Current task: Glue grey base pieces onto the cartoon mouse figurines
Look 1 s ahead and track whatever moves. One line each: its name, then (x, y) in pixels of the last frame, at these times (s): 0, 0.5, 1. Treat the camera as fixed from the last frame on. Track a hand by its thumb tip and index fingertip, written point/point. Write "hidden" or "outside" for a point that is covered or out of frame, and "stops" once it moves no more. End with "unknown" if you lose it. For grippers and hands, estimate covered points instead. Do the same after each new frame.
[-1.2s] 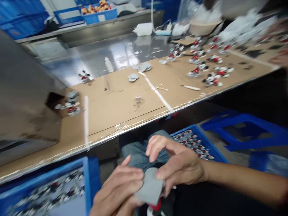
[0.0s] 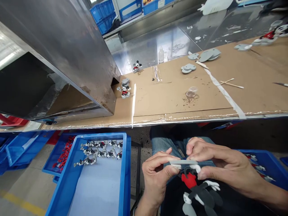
cartoon mouse figurine with grey base: (193, 185) (195, 182) (198, 181)
right hand: (195, 175)/(193, 166) (198, 173)/(196, 165) (200, 172)/(197, 164)

